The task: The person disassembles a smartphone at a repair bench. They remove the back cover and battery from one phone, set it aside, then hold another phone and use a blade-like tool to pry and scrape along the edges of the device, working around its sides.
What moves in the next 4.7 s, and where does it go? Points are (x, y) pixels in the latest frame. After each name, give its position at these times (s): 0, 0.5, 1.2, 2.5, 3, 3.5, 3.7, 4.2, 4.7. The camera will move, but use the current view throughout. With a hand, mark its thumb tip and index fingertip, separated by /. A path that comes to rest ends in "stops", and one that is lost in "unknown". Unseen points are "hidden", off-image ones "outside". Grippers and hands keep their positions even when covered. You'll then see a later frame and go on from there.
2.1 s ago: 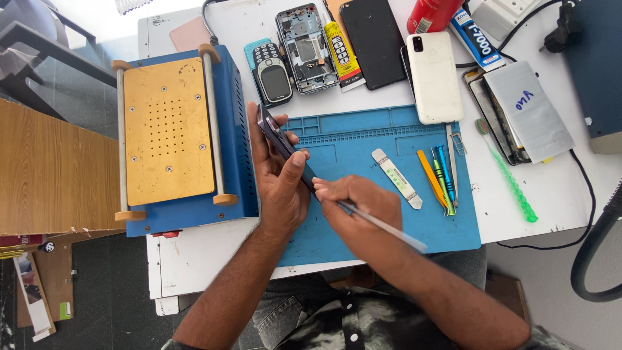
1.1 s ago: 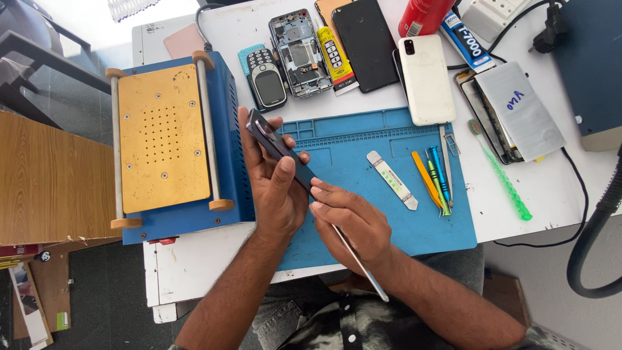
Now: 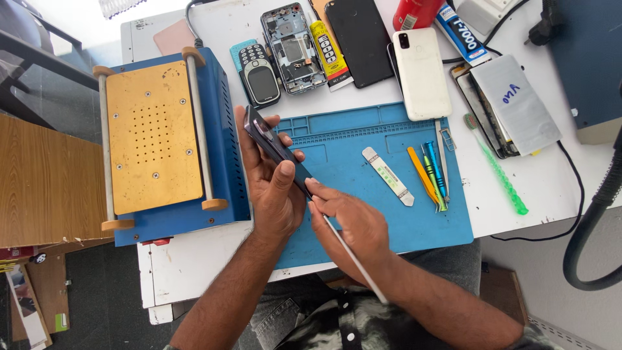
dark purple-gray smartphone: (285, 158) (285, 158) (284, 159) (348, 148) (336, 166) (329, 156) (325, 162) (320, 168) (317, 173)
long thin metal blade tool: (350, 253) (341, 254) (346, 236) (455, 118) (422, 117) (411, 125) (399, 129) (383, 150) (375, 153)
left hand: (288, 165)/(240, 114) (280, 159)/(244, 113) (270, 160)/(234, 114) (321, 164)/(300, 111) (340, 173)/(310, 117) (336, 164)/(282, 114) (336, 174)/(280, 112) (315, 172)/(281, 115) (303, 169)/(280, 118)
right hand: (312, 208)/(318, 202) (309, 205)/(317, 208) (309, 221)/(324, 190) (419, 103)/(383, 133) (364, 130)/(360, 141) (352, 141)/(350, 148) (340, 149)/(341, 155) (326, 164)/(329, 166) (321, 168)/(327, 171)

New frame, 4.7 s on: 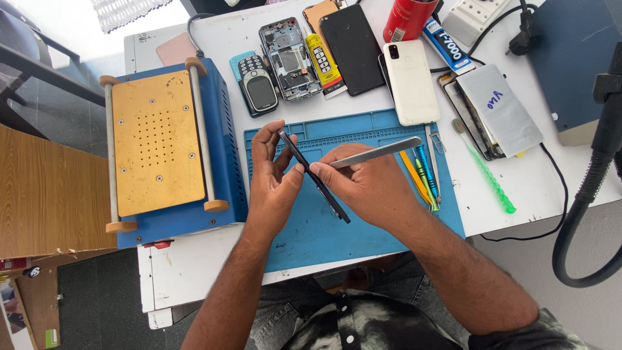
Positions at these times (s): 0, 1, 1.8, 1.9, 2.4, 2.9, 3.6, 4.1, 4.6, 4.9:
dark purple-gray smartphone: (314, 176) (301, 180) (300, 180) (300, 181) (299, 179) (300, 179) (303, 182) (305, 182) (311, 183) (307, 179)
long thin metal blade tool: (368, 156) (353, 163) (357, 211) (355, 213) (347, 209) (350, 212) (409, 139) (387, 138) stops
flat metal pry tool with green-and-white label: (384, 179) (384, 179) (384, 179) (384, 179) (384, 179) (384, 179) (384, 179) (378, 174) (387, 171) (332, 180)
left hand: (300, 172)/(278, 124) (284, 172)/(274, 131) (282, 172)/(276, 135) (283, 172)/(276, 136) (286, 175)/(278, 136) (287, 175)/(279, 137) (281, 173)/(277, 133) (285, 173)/(279, 136) (293, 175)/(283, 135) (295, 175)/(284, 137)
right hand: (317, 170)/(323, 173) (306, 175)/(308, 176) (312, 190)/(311, 181) (311, 189)/(312, 181) (307, 190)/(309, 179) (309, 193)/(313, 186) (405, 151)/(399, 152) (381, 193)/(395, 183) (384, 182)/(387, 170) (327, 183)/(329, 172)

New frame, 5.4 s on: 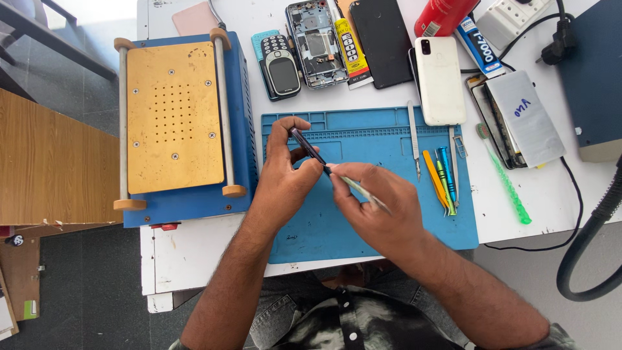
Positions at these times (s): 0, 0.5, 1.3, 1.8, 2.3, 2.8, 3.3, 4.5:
dark purple-gray smartphone: (323, 163) (324, 166) (328, 164) (331, 168) (331, 168) (332, 164) (340, 172) (347, 170)
flat metal pry tool with green-and-white label: (361, 190) (361, 180) (370, 190) (377, 197) (376, 203) (385, 189) (399, 204) (427, 220)
left hand: (316, 164)/(305, 124) (316, 166)/(307, 123) (322, 168)/(316, 126) (324, 167)/(316, 125) (326, 169)/(321, 124) (330, 170)/(323, 122) (334, 169)/(326, 121) (345, 156)/(322, 109)
right hand: (335, 181)/(337, 167) (334, 177)/(337, 166) (337, 176)/(344, 170) (344, 184)/(346, 176) (340, 183)/(347, 181) (343, 174)/(354, 171) (358, 187)/(368, 180) (386, 201)/(397, 194)

